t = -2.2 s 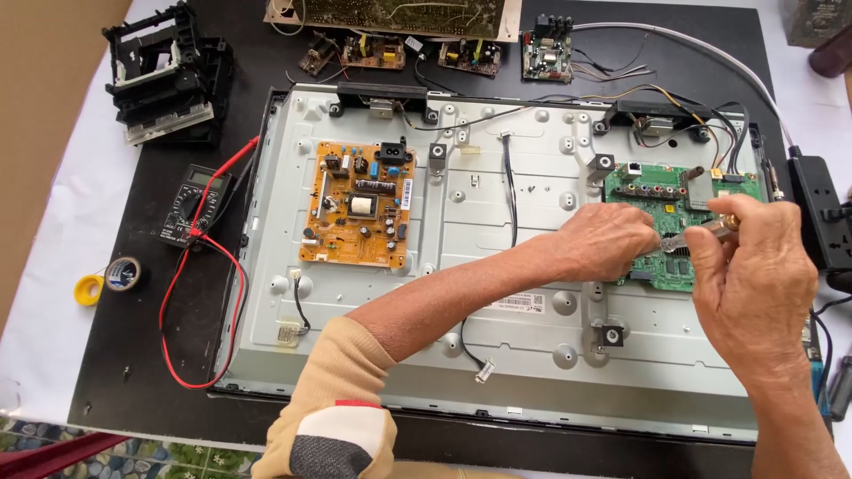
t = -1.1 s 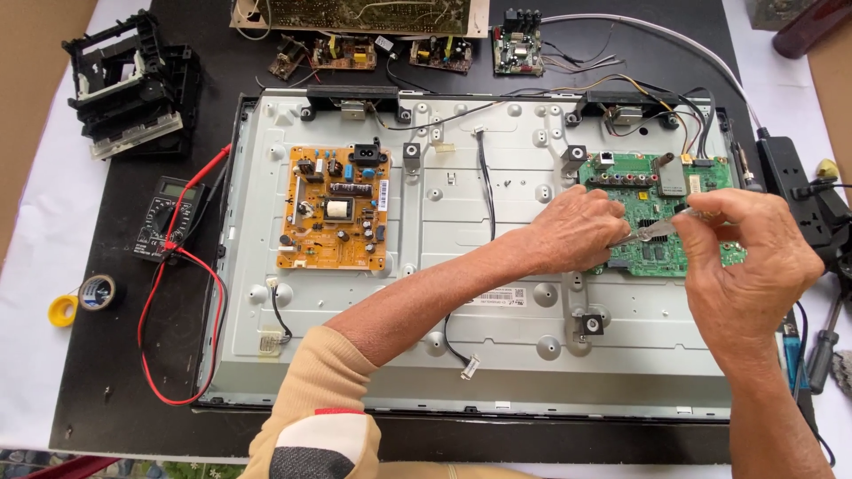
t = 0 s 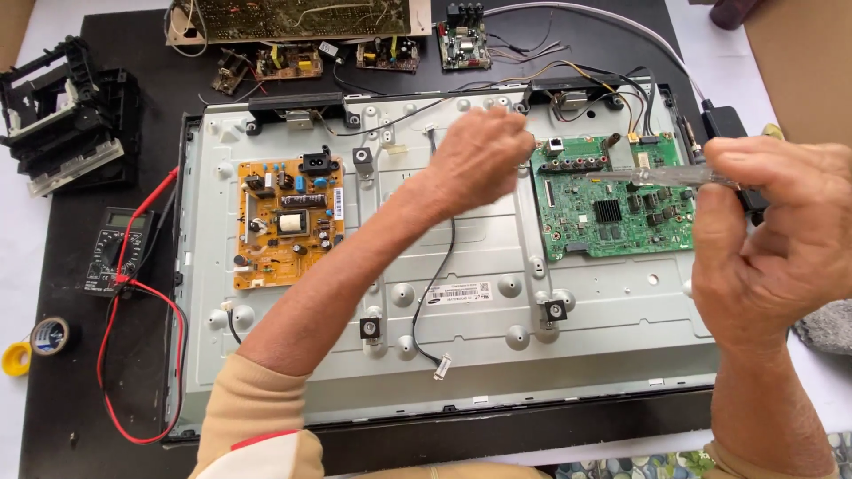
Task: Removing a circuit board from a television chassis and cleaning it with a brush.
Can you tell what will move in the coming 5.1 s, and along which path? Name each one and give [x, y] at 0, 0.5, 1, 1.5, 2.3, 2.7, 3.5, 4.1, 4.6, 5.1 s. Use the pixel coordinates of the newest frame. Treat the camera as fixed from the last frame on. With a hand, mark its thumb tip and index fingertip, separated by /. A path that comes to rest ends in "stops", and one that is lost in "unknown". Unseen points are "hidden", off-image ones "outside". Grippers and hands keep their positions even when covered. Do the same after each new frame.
clear screwdriver with gold cap: [672, 174] [687, 196] [757, 198] [774, 126] [751, 120] [770, 203] [773, 206] [778, 193] [786, 192] [771, 184]
left hand: [501, 148]/[506, 157] [454, 176]/[457, 179] [468, 155]/[468, 157] [720, 159]/[709, 146] [701, 133]/[697, 144] [664, 220]/[639, 227] [675, 207]/[657, 219] [712, 200]/[711, 215] [718, 210]/[711, 212] [719, 214]/[712, 206]
right hand: [723, 173]/[733, 164] [733, 190]/[734, 174] [799, 192]/[815, 181] [764, 116]/[848, 86] [740, 111]/[748, 112] [771, 188]/[775, 191] [773, 200]/[766, 198] [764, 191]/[763, 193] [779, 185]/[800, 177] [763, 176]/[766, 170]

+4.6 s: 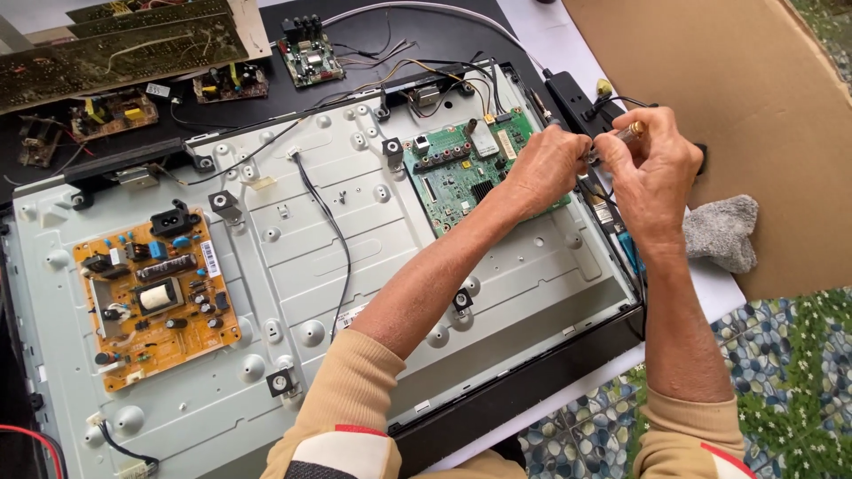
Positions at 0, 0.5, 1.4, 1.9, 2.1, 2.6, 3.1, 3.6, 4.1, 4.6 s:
clear screwdriver with gold cap: [612, 141] [599, 137] [609, 139] [610, 129] [596, 123] [618, 124] [624, 128] [626, 127] [628, 126] [608, 122]
left hand: [575, 166]/[570, 169] [577, 170]/[569, 164] [596, 171]/[576, 158] [599, 150]/[592, 146] [590, 144]/[576, 141] [616, 127]/[637, 95] [641, 138]/[624, 113] [639, 141]/[621, 123] [631, 133]/[647, 113] [619, 148]/[624, 114]
right hand: [606, 136]/[618, 126] [592, 131]/[592, 126] [608, 122]/[621, 116] [629, 132]/[628, 98] [568, 183]/[577, 157] [575, 162]/[578, 186] [576, 183]/[597, 194] [567, 177]/[601, 195] [582, 193]/[589, 204] [569, 178]/[582, 197]

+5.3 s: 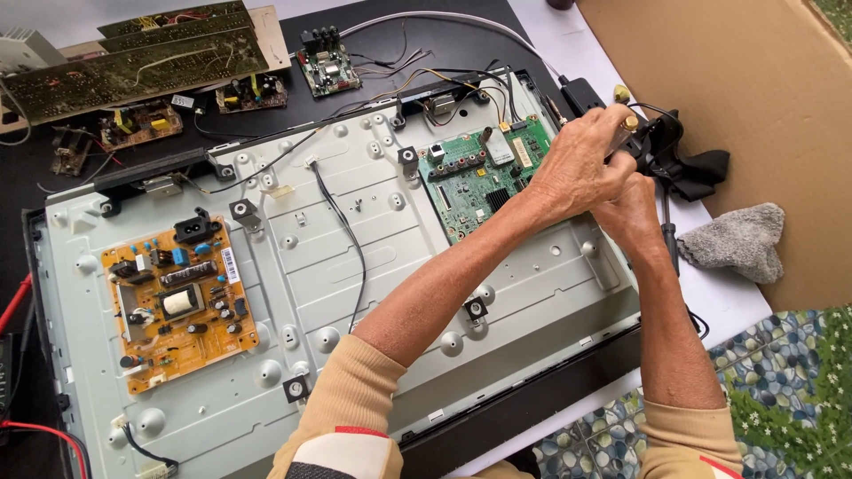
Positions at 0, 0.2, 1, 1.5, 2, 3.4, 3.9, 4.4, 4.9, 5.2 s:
clear screwdriver with gold cap: [622, 133] [629, 136] [616, 146] [617, 139] [603, 145] [355, 118] [237, 246] [324, 306] [601, 257] [645, 168]
left hand: [623, 151]/[635, 120] [627, 151]/[623, 136] [633, 154]/[612, 139] [619, 157]/[619, 132] [633, 147]/[600, 141] [399, 115]/[335, 144] [266, 240]/[234, 248] [356, 289]/[333, 292] [489, 316]/[467, 248] [464, 276]/[457, 246]
right hand: [584, 185]/[589, 193] [587, 191]/[591, 199] [586, 191]/[589, 196] [582, 190]/[586, 197] [585, 186]/[586, 193] [560, 182]/[552, 181] [385, 187]/[379, 198] [428, 202]/[416, 196] [585, 190]/[581, 184] [608, 150]/[613, 139]

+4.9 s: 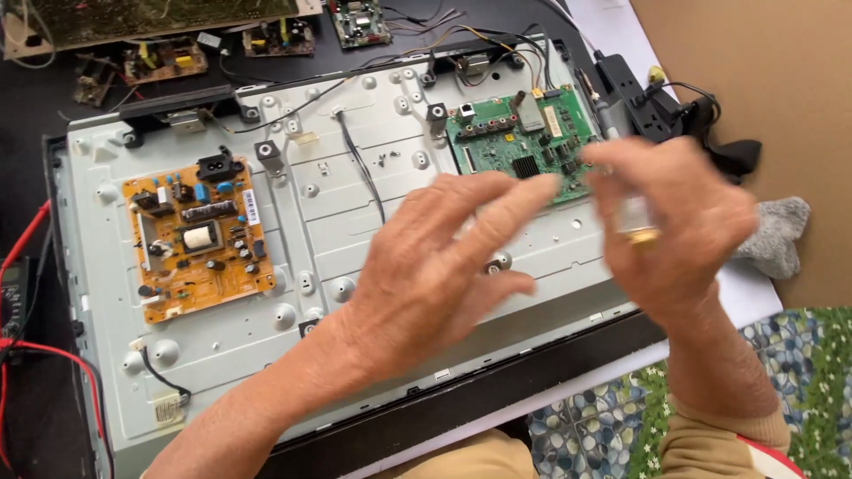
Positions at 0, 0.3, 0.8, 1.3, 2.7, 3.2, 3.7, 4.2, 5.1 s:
green circuit board: [527, 150] [527, 150] [527, 150] [530, 145] outside [551, 11] [548, 0] [528, 18] [534, 115]
clear screwdriver with gold cap: [635, 216] [679, 139] [598, 149] [615, 144] [683, 204] [655, 232] hidden hidden hidden
left hand: [515, 268]/[506, 189] [485, 237]/[479, 208] [484, 247]/[473, 192] [481, 188]/[461, 161] outside [464, 8]/[462, 6] outside/[461, 7] [448, 17]/[444, 21] [480, 153]/[472, 133]
right hand: [626, 146]/[623, 138] [642, 119]/[649, 108] [574, 143]/[584, 126] [589, 143]/[593, 120] [676, 214]/[684, 195] [642, 232]/[646, 219] [643, 203]/[642, 202] [513, 79]/[511, 75] [588, 54]/[552, 82]

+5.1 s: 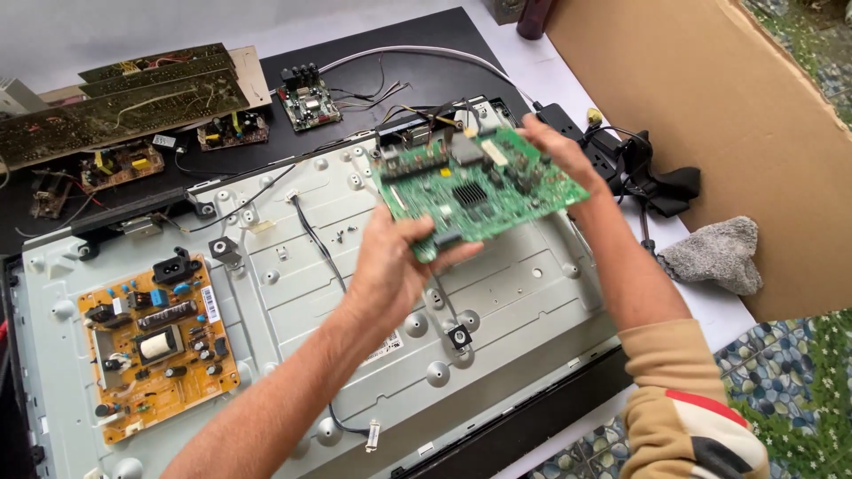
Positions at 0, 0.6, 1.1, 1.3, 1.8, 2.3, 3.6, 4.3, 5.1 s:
green circuit board: [477, 189] [498, 218] [490, 222] [494, 215] [488, 216] [486, 215] [489, 218] [502, 241] [448, 289]
wire with yellow connector: [458, 120] [458, 120] [472, 138] [475, 136] [471, 136] [471, 134] [473, 133] [492, 134] [484, 152]
black speaker cable: [482, 120] [482, 120] [482, 120] [482, 120] [482, 120] [482, 120] [482, 120] [451, 105] [474, 111]
left hand: [432, 227]/[423, 208] [461, 271]/[456, 255] [455, 268]/[449, 254] [473, 247]/[463, 241] [470, 246]/[452, 241] [464, 245]/[446, 237] [474, 248]/[457, 237] [488, 270]/[467, 257] [425, 331]/[369, 316]
right hand: [527, 116]/[500, 142] [512, 150]/[512, 147] [478, 139]/[481, 140] [479, 141]/[485, 138] [474, 139]/[483, 142] [474, 127]/[481, 137] [474, 142]/[487, 151] [472, 113]/[477, 124] [519, 81]/[507, 87]

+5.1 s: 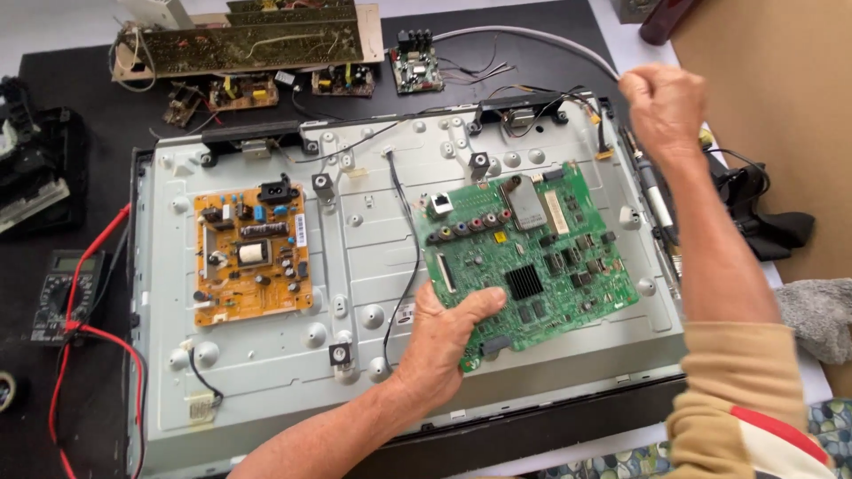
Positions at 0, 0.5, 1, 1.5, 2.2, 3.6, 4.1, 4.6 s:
green circuit board: [523, 263] [370, 247] [306, 244] [311, 228] [219, 240] [370, 250] [382, 231] [404, 193]
black cable with white connectors: [418, 253] [418, 253] [418, 253] [418, 253] [416, 255] [394, 339] stops
left hand: [496, 294]/[436, 271] [329, 304]/[288, 276] [243, 295]/[255, 266] [186, 253]/[208, 225] [116, 285]/[150, 262] [256, 294]/[294, 280] [268, 263]/[313, 243] [309, 236]/[325, 223]
right hand: [641, 75]/[626, 79] [579, 184]/[559, 186] [423, 267]/[412, 233] [420, 256]/[410, 232] [394, 386]/[396, 353] [470, 258]/[478, 228] [475, 230]/[460, 224] [492, 208]/[469, 191]

